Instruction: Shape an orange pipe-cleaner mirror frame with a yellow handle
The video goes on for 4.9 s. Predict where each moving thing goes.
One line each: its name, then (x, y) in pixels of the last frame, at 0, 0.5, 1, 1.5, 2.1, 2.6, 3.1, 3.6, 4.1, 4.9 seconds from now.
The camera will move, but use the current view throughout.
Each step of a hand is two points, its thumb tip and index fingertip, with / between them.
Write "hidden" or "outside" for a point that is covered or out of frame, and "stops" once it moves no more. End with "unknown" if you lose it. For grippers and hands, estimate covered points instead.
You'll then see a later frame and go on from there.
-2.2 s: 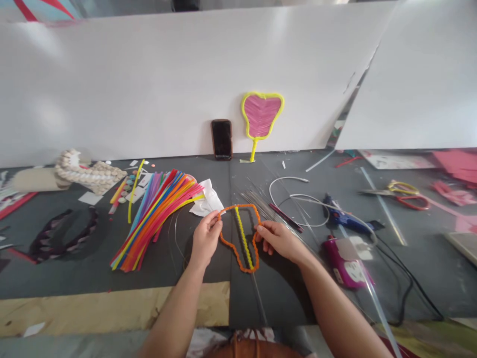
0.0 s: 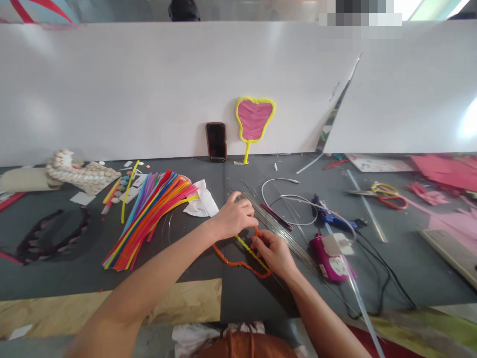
orange pipe-cleaner frame with yellow center stem: (241, 243) (254, 216) (234, 236) (236, 232) (245, 203) (238, 208) (239, 221) stops
left hand: (250, 220)/(255, 223) (221, 206)/(225, 202) (216, 216)/(217, 220) (222, 203)/(224, 212) (224, 202)/(229, 207) (231, 212)/(230, 216) (231, 217)/(231, 220) stops
right hand: (255, 236)/(254, 243) (270, 215)/(265, 219) unknown

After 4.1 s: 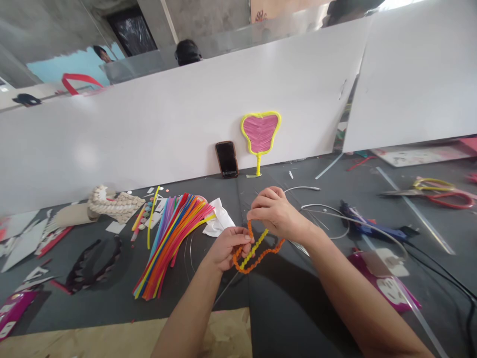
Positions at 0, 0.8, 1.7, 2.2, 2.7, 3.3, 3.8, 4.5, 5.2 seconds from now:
orange pipe-cleaner frame with yellow center stem: (259, 241) (260, 241) (248, 226) (245, 206) (238, 197) (240, 202) (236, 207) (240, 199) (214, 192)
left hand: (253, 237)/(252, 241) (253, 237)/(252, 242) (233, 220)/(234, 222) (218, 213)/(234, 212) (244, 229)/(240, 224) (235, 217)/(236, 212) (233, 216)/(235, 213) (239, 224)/(243, 219) (237, 224)/(236, 222)
right hand: (259, 212)/(250, 221) (258, 212)/(249, 221) (260, 197)/(254, 185) (264, 193)/(261, 195) (272, 183)/(270, 177) (254, 198)/(255, 204) (250, 202)/(251, 208) (254, 196)/(254, 201) (241, 220)/(239, 215)

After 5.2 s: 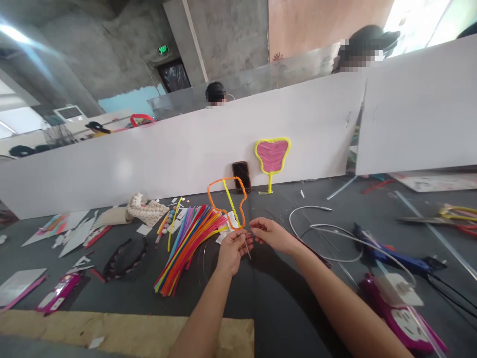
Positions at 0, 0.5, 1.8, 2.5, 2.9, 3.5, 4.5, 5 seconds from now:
orange pipe-cleaner frame with yellow center stem: (230, 203) (245, 205) (235, 225) (239, 229) (237, 229) (238, 232) (236, 230) (242, 231)
left hand: (249, 233)/(247, 232) (262, 243)/(260, 243) (235, 233)/(236, 233) (245, 238)/(240, 237) (243, 237)/(239, 237) (250, 245)/(243, 238) (250, 242)/(243, 237) (256, 246)/(248, 241)
right hand: (252, 230)/(251, 226) (253, 225)/(252, 221) (237, 244)/(242, 247) (248, 227)/(251, 230) (258, 225)/(251, 219) (257, 231)/(253, 233) (245, 236)/(246, 239) (262, 213)/(256, 212)

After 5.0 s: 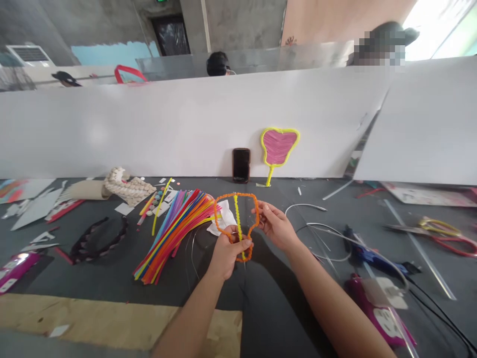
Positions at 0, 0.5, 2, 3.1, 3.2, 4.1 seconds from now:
orange pipe-cleaner frame with yellow center stem: (238, 223) (249, 232) (257, 224) stops
left hand: (253, 240)/(243, 234) (230, 207)/(229, 196) (235, 235)/(232, 225) (253, 260)/(251, 257) stops
right hand: (264, 206)/(256, 204) (264, 209)/(259, 206) (271, 204)/(270, 203) (260, 239)/(260, 233) (261, 239)/(260, 233) (267, 237)/(264, 240)

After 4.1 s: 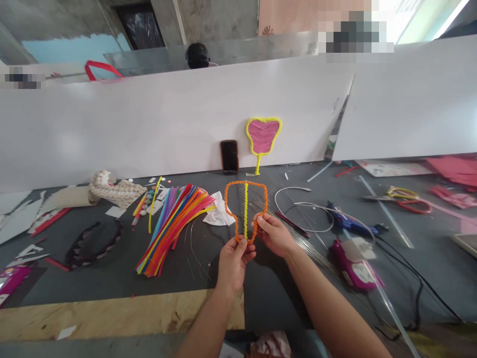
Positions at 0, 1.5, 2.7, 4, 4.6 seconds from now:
orange pipe-cleaner frame with yellow center stem: (246, 209) (235, 201) (235, 202) (248, 205) (247, 209)
left hand: (248, 238)/(245, 238) (225, 219)/(225, 218) (246, 234)/(243, 237) (258, 238)/(252, 239) (256, 237)/(248, 239)
right hand: (258, 217)/(255, 221) (240, 247)/(242, 250) (238, 245)/(242, 249) (260, 220)/(256, 218) (269, 215)/(263, 209)

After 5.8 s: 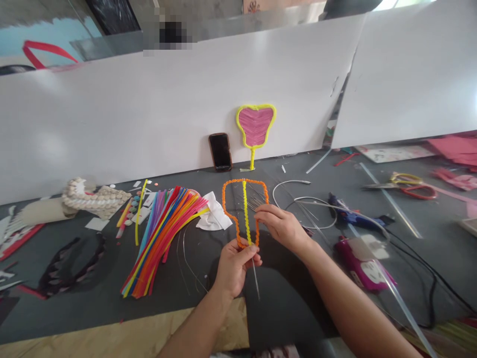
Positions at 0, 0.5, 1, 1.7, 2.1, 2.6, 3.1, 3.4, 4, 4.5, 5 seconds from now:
orange pipe-cleaner frame with yellow center stem: (246, 211) (241, 209) (240, 225) (236, 227) (237, 226) (238, 223) (237, 225) (239, 225) (238, 225) (236, 223) (246, 227)
left hand: (258, 245)/(251, 247) (257, 244)/(248, 246) (259, 248)/(259, 241) (255, 242)/(253, 244) (254, 242)/(252, 245) (252, 240)/(249, 242) (252, 239)/(249, 241) (253, 240)/(250, 242) (253, 239)/(251, 243) (249, 237)/(246, 240) (244, 232)/(249, 230)
right hand: (265, 217)/(252, 219) (272, 206)/(267, 204) (263, 215)/(262, 221) (252, 232)/(250, 231) (250, 233)/(250, 234) (249, 232)/(249, 231) (259, 217)/(255, 222) (258, 217)/(260, 226) (250, 230)/(249, 233) (248, 228)/(246, 230) (262, 213)/(259, 221)

